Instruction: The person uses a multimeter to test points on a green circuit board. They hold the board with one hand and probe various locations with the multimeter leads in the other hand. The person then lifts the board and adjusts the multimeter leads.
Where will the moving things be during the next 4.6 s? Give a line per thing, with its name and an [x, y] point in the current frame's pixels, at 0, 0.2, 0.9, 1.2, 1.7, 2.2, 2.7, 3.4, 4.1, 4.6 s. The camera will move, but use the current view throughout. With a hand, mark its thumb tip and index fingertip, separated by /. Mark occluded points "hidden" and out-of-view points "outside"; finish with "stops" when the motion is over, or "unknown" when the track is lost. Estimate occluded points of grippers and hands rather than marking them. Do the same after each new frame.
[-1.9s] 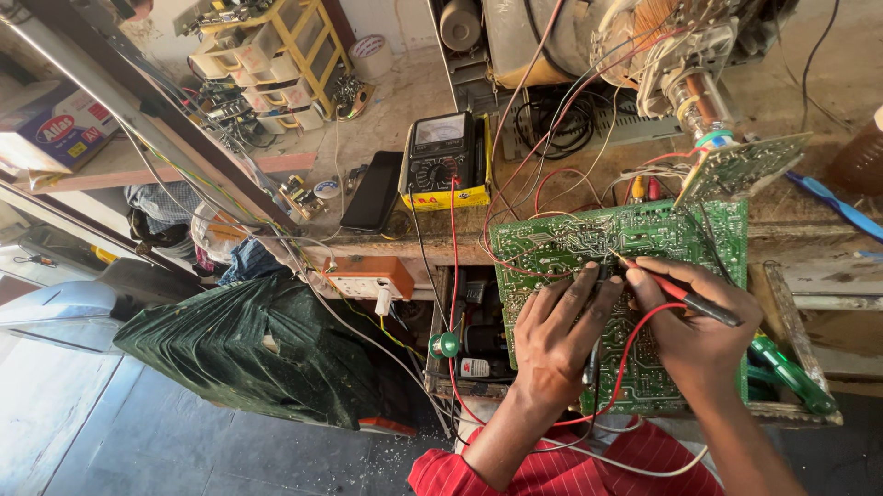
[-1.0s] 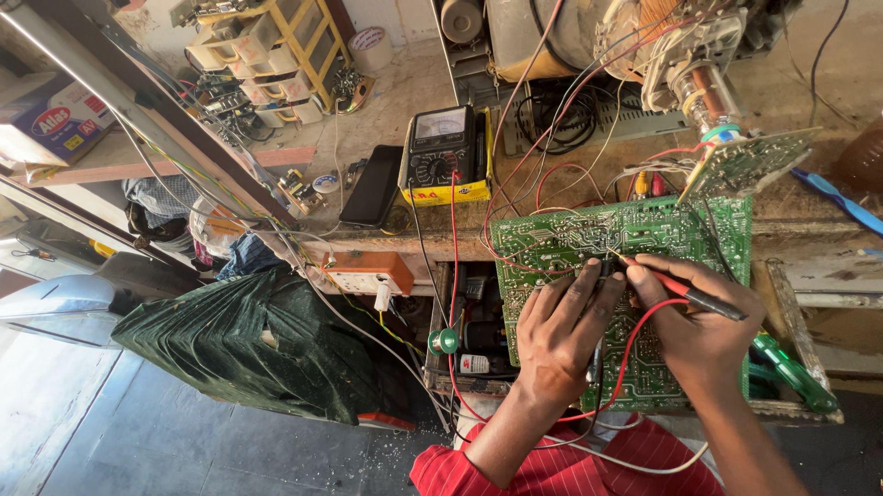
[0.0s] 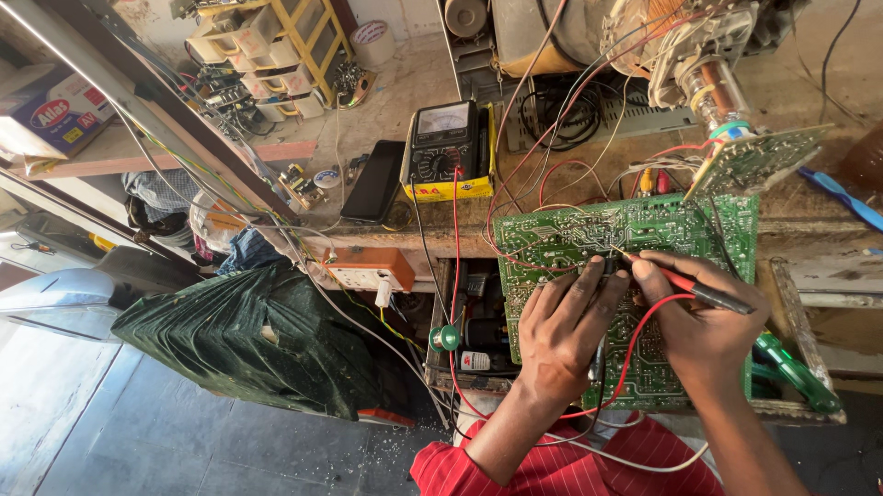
left hand: [597, 320]/[623, 270] [596, 321]/[622, 271] [601, 318]/[624, 271] [603, 316]/[625, 269] [600, 314]/[623, 269] [601, 314]/[623, 269] [608, 322]/[621, 271] [609, 326]/[616, 270] stops

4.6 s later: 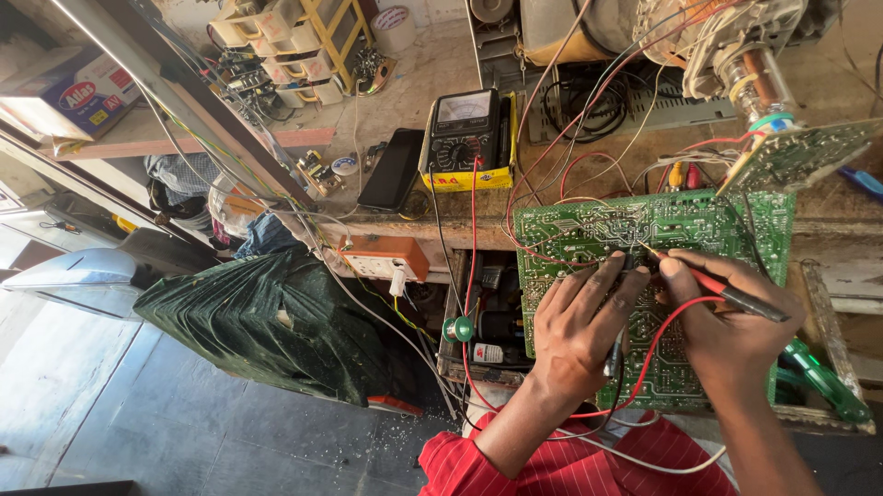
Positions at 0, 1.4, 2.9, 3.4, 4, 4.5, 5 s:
red multimeter probe: [719, 287] [711, 285] [704, 283] [706, 282] [706, 283] [730, 432] outside
black multimeter probe: [621, 313] [608, 309] [607, 311] [609, 308] [608, 309] [558, 413] outside
left hand: [629, 326]/[643, 266] [609, 300]/[628, 267] [612, 303]/[630, 265] [614, 308]/[633, 263] [613, 305]/[629, 265] [592, 407]/[625, 386] outside/[600, 492]
right hand: [670, 263]/[676, 255] [664, 266]/[671, 246] [659, 262]/[665, 247] [660, 264]/[667, 249] [659, 264]/[666, 251] [674, 400]/[683, 388] outside/[663, 492]

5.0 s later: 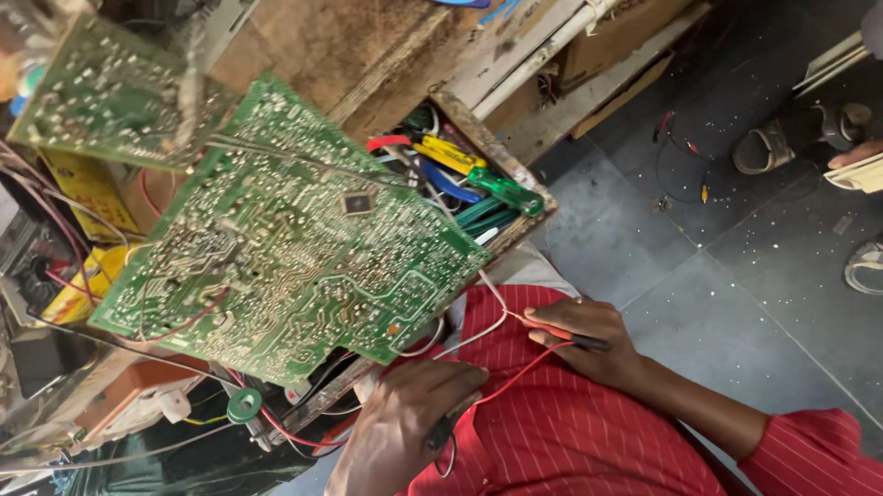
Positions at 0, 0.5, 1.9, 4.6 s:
red multimeter probe: [563, 335] [530, 322] [519, 322] hidden
black multimeter probe: [448, 420] [442, 424] [342, 310] [334, 393]
left hand: [459, 408]/[476, 376] [466, 411]/[470, 381] [331, 304]/[372, 262] [344, 392]/[364, 382]
right hand: [534, 338]/[529, 314] [535, 288]/[527, 279] [448, 246]/[437, 207] unknown

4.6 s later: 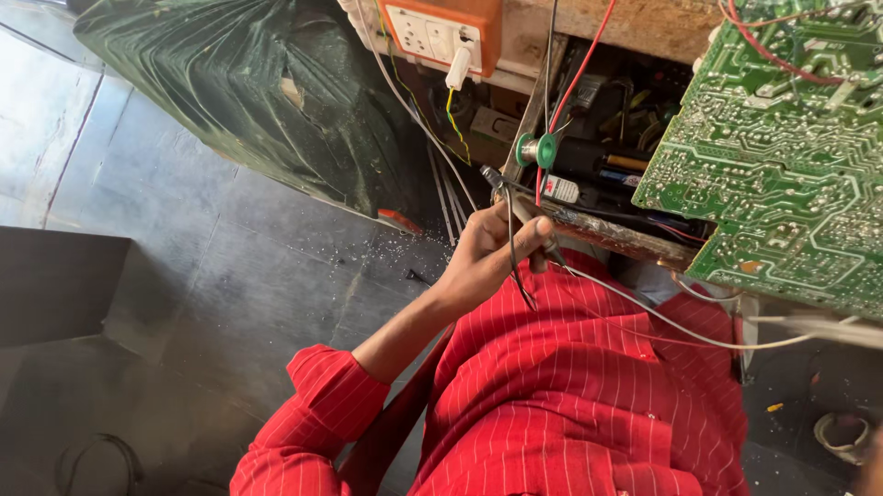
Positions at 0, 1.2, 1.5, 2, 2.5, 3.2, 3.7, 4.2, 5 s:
black multimeter probe: [521, 212] [535, 212] [537, 212] [534, 210] [526, 212] [441, 223] [448, 241] [460, 223] [486, 254]
soldering iron: hidden [715, 283] [713, 283] [707, 284] [698, 291] [708, 298] [726, 292] [746, 292] [767, 291]
left hand: [540, 224]/[542, 234] [552, 225]/[546, 239] [557, 226]/[549, 237] [555, 227]/[556, 235] [540, 225]/[547, 236] [471, 209]/[464, 213] [483, 224]/[465, 227] [499, 214]/[489, 197] [514, 239]/[501, 237]

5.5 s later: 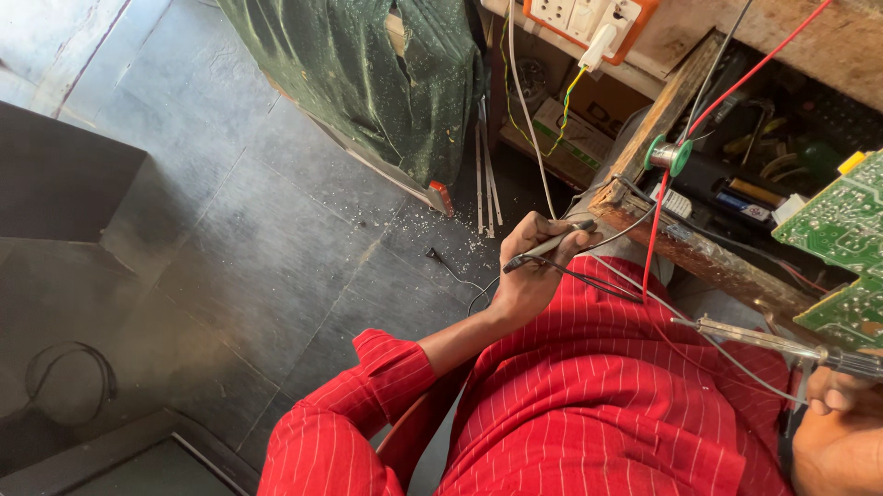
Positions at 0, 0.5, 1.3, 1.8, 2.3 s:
black multimeter probe: [548, 247] [559, 258] [568, 264] [577, 271] [575, 271]
soldering iron: [814, 353] [809, 355] [806, 358] [794, 356] [792, 355]
left hand: [579, 238]/[565, 238] [596, 245]/[575, 239] [601, 237]/[580, 244] [605, 236]/[583, 252] [606, 237]/[584, 251]
right hand: [877, 387]/[837, 402] [873, 395]/[835, 402] [880, 402]/[828, 411] stops

